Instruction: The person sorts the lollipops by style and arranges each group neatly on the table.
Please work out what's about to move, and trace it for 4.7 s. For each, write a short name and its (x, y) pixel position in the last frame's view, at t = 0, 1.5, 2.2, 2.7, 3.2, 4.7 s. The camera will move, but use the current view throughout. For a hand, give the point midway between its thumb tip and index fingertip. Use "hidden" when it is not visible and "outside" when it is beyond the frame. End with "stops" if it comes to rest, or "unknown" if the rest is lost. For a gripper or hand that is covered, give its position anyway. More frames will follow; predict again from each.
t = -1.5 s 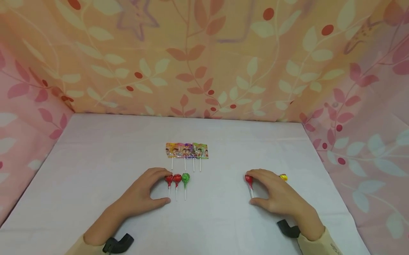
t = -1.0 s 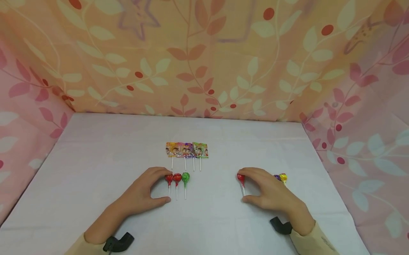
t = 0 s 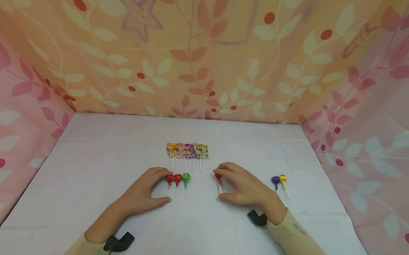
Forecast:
red round lollipop: (219, 178) (194, 180) stops
right hand: (215, 185) (189, 188) (189, 188) (189, 188) (193, 187) (229, 180)

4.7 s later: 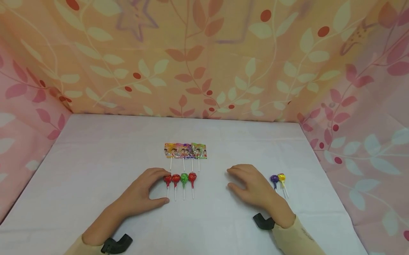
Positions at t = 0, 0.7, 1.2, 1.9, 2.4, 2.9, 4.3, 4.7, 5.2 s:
purple round lollipop: (274, 181) (274, 181) (274, 181) (274, 179) (274, 178) (271, 178) (246, 175) (236, 174) (225, 175)
right hand: (228, 180) (256, 177) (266, 177) (271, 178) (270, 179) (267, 178) (242, 174) (232, 173) (220, 174)

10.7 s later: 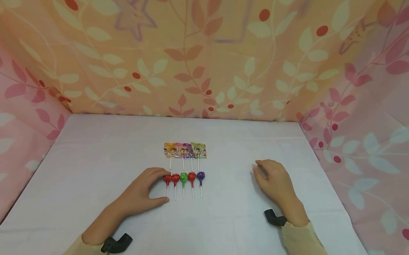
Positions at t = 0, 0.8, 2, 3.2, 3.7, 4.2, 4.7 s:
yellow round lollipop: (280, 179) (280, 179) (278, 177) (252, 172) (227, 172) (213, 174) (210, 175)
right hand: (256, 167) (275, 171) (276, 175) (248, 170) (223, 170) (209, 173) (206, 173)

